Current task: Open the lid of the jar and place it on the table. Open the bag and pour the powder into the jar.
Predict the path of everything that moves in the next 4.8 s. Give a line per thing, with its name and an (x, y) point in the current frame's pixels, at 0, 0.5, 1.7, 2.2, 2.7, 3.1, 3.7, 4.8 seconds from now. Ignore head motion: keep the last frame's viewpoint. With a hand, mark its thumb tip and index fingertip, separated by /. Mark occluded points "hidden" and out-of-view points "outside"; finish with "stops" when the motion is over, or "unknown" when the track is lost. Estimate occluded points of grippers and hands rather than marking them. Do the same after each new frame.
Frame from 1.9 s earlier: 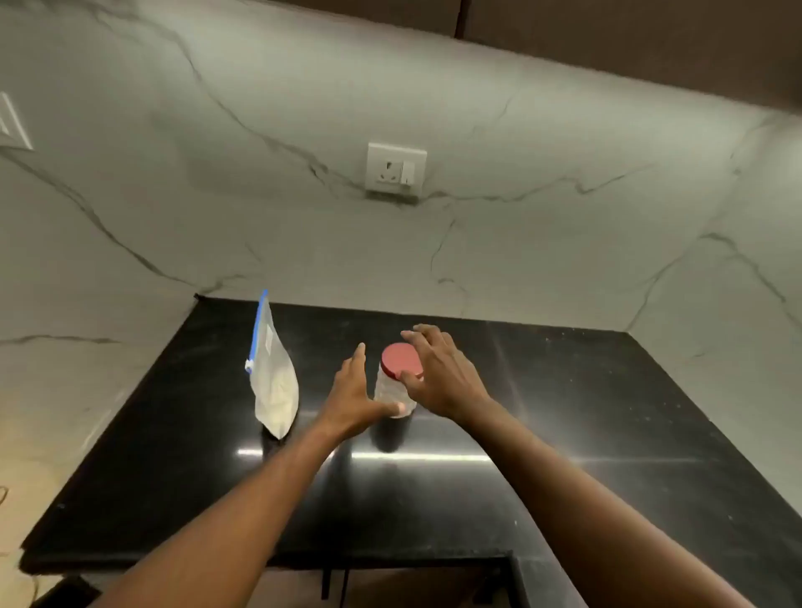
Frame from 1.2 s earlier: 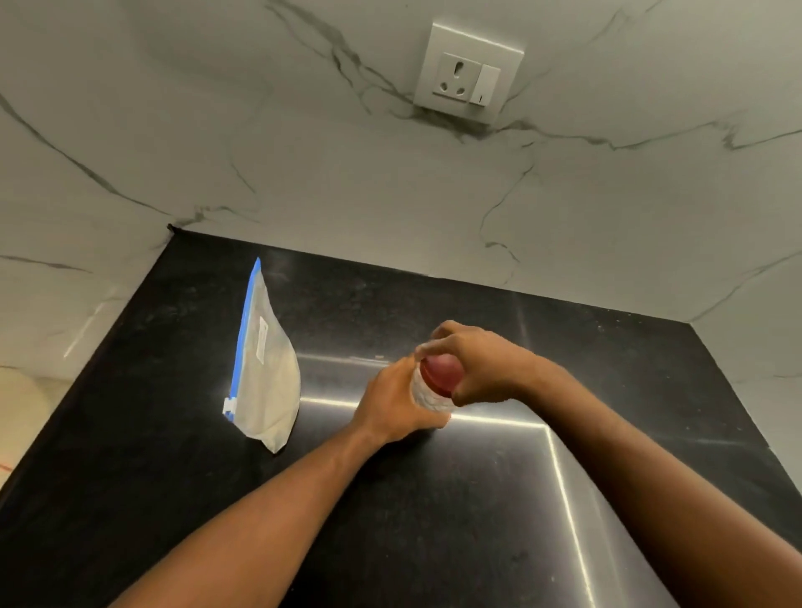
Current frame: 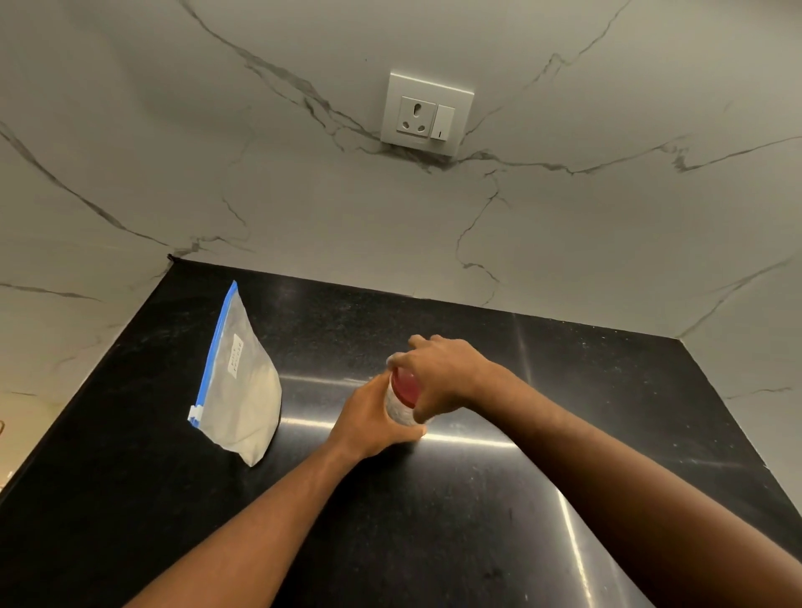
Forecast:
red jar lid: (409, 385) (461, 358) (439, 399) stops
clear zip bag with blue seal: (239, 382) (239, 382) (242, 394) (247, 402) (253, 389) stops
left hand: (432, 433)/(411, 378) (408, 437)/(389, 378) (205, 438)/(180, 413) (189, 435)/(180, 419) (175, 425)/(165, 412) (194, 406)/(185, 398) (169, 431)/(177, 421) (216, 344)/(227, 346)
right hand: (409, 412)/(387, 357) (439, 376)/(470, 359) (206, 421)/(154, 403) (191, 412)/(161, 402) (200, 381)/(178, 373) (192, 392)/(178, 384) (261, 305)/(238, 293) (226, 331)/(229, 340)

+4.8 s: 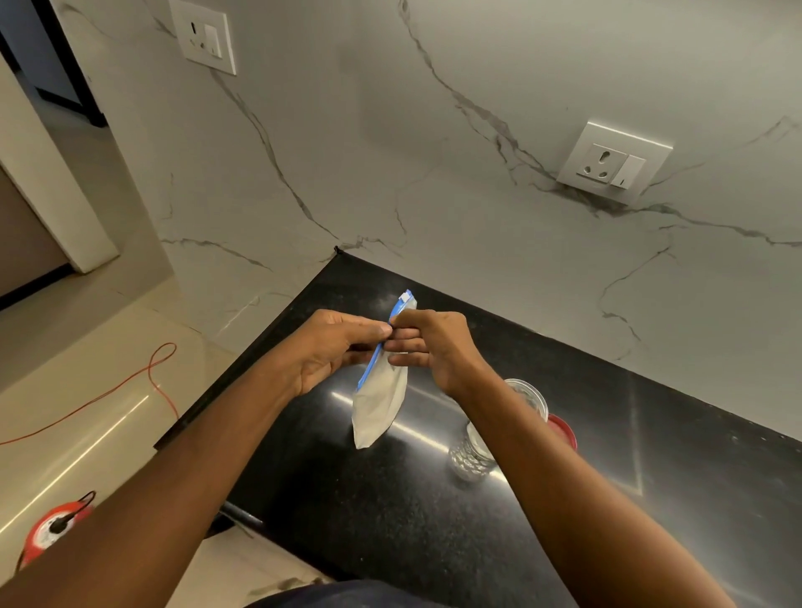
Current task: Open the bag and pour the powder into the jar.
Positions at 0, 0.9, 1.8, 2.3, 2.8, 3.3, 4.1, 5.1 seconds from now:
clear zip bag with blue seal: (382, 379) (388, 388) (429, 321) (552, 313) (664, 384) (643, 404) (628, 406) (618, 403)
left hand: (386, 327)/(392, 331) (412, 314)/(397, 333) (475, 262)/(446, 284) (591, 206)/(561, 243) (637, 290)/(630, 319) (581, 323)/(585, 343) (548, 328)/(552, 341) (530, 331)/(542, 341)
right hand: (393, 318)/(391, 327) (422, 345)/(425, 357) (458, 363)/(458, 349) (647, 359)/(633, 360) (757, 435)/(764, 420) (742, 417)/(744, 419) (721, 391)/(719, 384) (705, 378)/(702, 368)

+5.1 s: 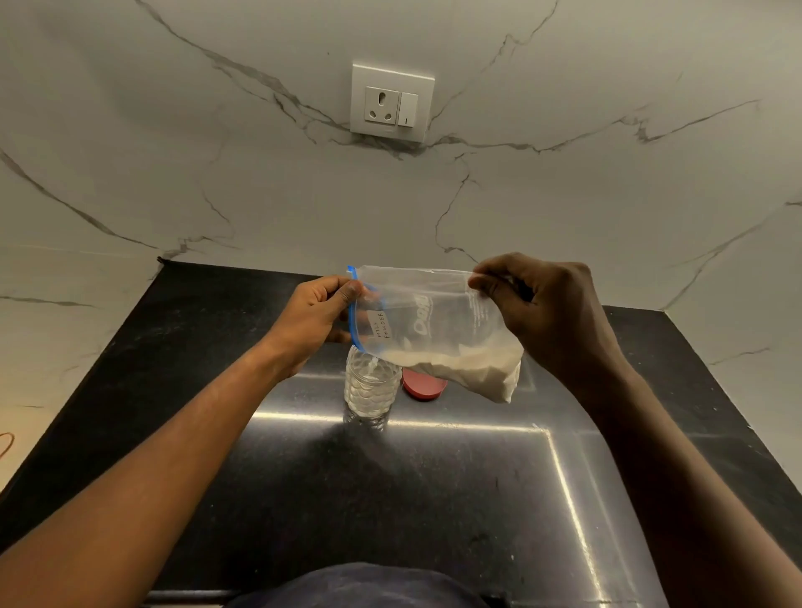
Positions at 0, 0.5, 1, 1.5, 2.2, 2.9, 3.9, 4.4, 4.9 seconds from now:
clear zip bag with blue seal: (435, 326) (431, 329) (429, 331) (432, 328) (424, 331) (420, 335) (419, 337) (421, 333) (420, 325)
left hand: (354, 286)/(368, 292) (352, 287)/(367, 291) (352, 290)/(366, 296) (353, 292)/(365, 298) (344, 296)/(354, 309) (342, 296)/(353, 306) (344, 299)/(354, 310) (345, 299)/(356, 308) (350, 305)/(359, 316)
right hand: (479, 280)/(477, 272) (466, 279)/(465, 274) (464, 279)/(465, 276) (467, 280)/(462, 278) (452, 281)/(448, 284) (441, 288)/(437, 289) (436, 305)/(452, 287) (444, 297)/(457, 288) (442, 273)/(463, 245)

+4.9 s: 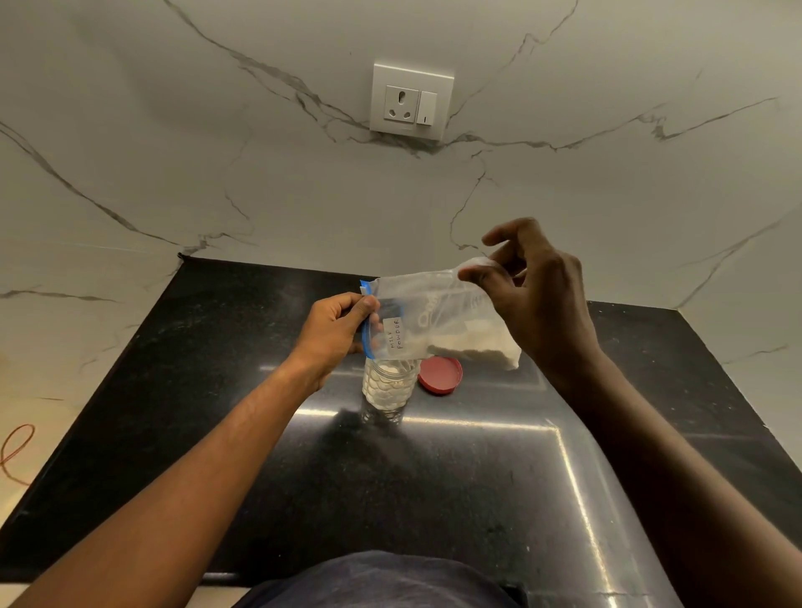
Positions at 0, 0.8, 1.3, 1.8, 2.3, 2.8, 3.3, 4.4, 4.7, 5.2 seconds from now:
clear zip bag with blue seal: (441, 318) (442, 327) (444, 323) (443, 318) (427, 311) (433, 309) (427, 304) (434, 295) (430, 295) (426, 302)
left hand: (370, 300)/(379, 310) (416, 287)/(407, 242) (460, 280)/(465, 285) (447, 279)/(446, 273) (365, 322)/(361, 313) (363, 319)/(367, 293) (363, 321)/(360, 290) (365, 317)/(364, 287) (365, 317)/(364, 288) (361, 324)/(363, 300)
right hand: (466, 267)/(487, 240) (478, 276)/(485, 251) (483, 306)/(501, 289) (492, 317)/(492, 333) (488, 293)/(489, 314) (493, 293)/(496, 314) (482, 283)/(492, 307) (487, 271)/(498, 298) (486, 270)/(495, 295) (488, 273)/(494, 305)

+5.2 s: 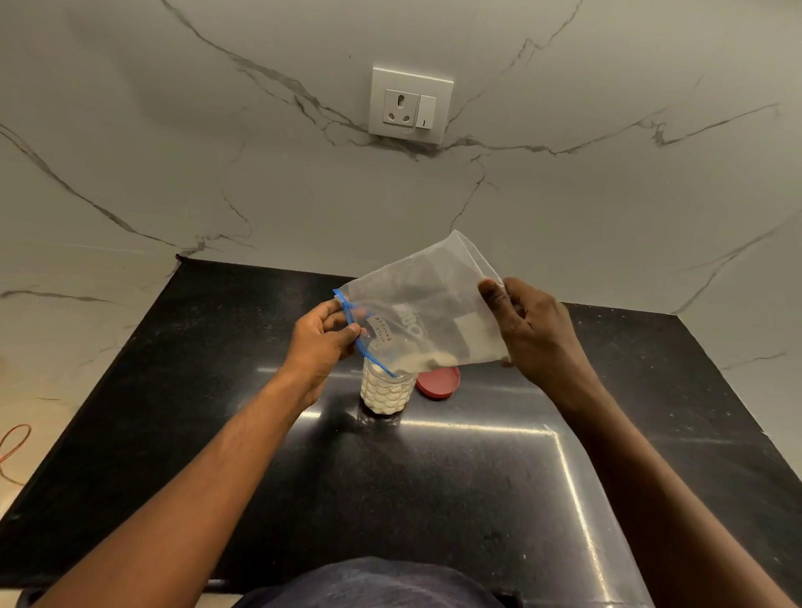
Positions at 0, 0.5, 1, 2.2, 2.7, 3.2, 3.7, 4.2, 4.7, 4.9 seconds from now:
clear zip bag with blue seal: (424, 307) (419, 307) (418, 312) (407, 296) (413, 301) (402, 302) stops
left hand: (358, 328)/(360, 304) (354, 328)/(356, 303) (354, 329)/(348, 303) (351, 332)/(346, 307) (352, 333)/(348, 310) (351, 333)/(347, 311) (353, 334)/(348, 311) (352, 334)/(347, 313) (354, 334)/(352, 315) (353, 338)/(353, 321)
right hand: (486, 279)/(492, 311) (482, 317)/(488, 302) (479, 314)/(486, 306) (489, 308)/(493, 293) (474, 318)/(493, 291) (469, 316)/(472, 302) (479, 302)/(496, 295) (492, 302)/(497, 292) (472, 312)/(504, 252) (468, 312)/(489, 257)

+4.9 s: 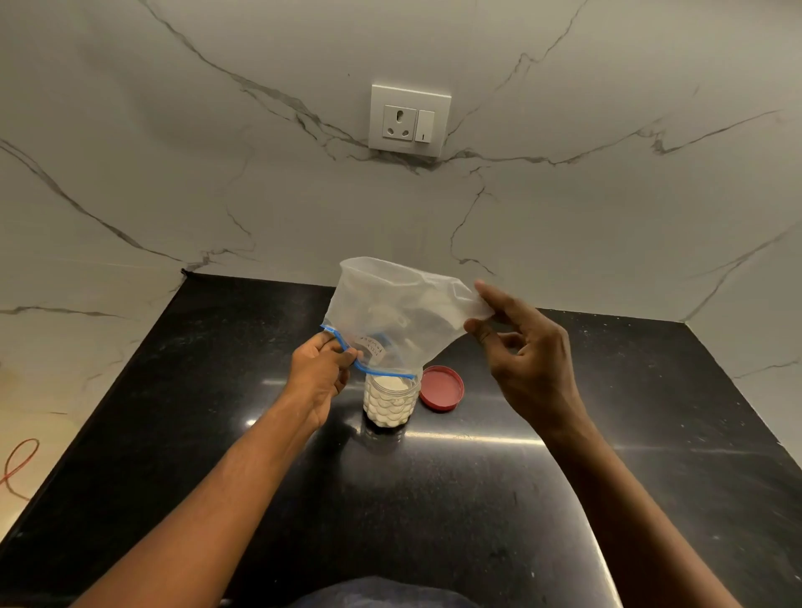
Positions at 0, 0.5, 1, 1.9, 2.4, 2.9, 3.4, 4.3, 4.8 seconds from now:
clear zip bag with blue seal: (401, 315) (400, 314) (398, 320) (405, 315) (415, 336) (423, 327) (426, 330) (413, 334) (418, 348)
left hand: (354, 351)/(354, 334) (354, 351)/(356, 336) (354, 351)/(355, 333) (357, 349)/(353, 330) (354, 349)/(351, 333) (358, 347)/(356, 326) (375, 357)/(363, 318) (360, 349)/(351, 328) (364, 351)/(352, 325)
right hand: (469, 324)/(488, 269) (470, 319)/(477, 292) (450, 339)/(453, 303) (465, 317)/(467, 317) (461, 333)/(471, 277) (462, 294)/(464, 256) (445, 303)/(465, 275) (487, 317)/(499, 304) (481, 338)/(477, 300)

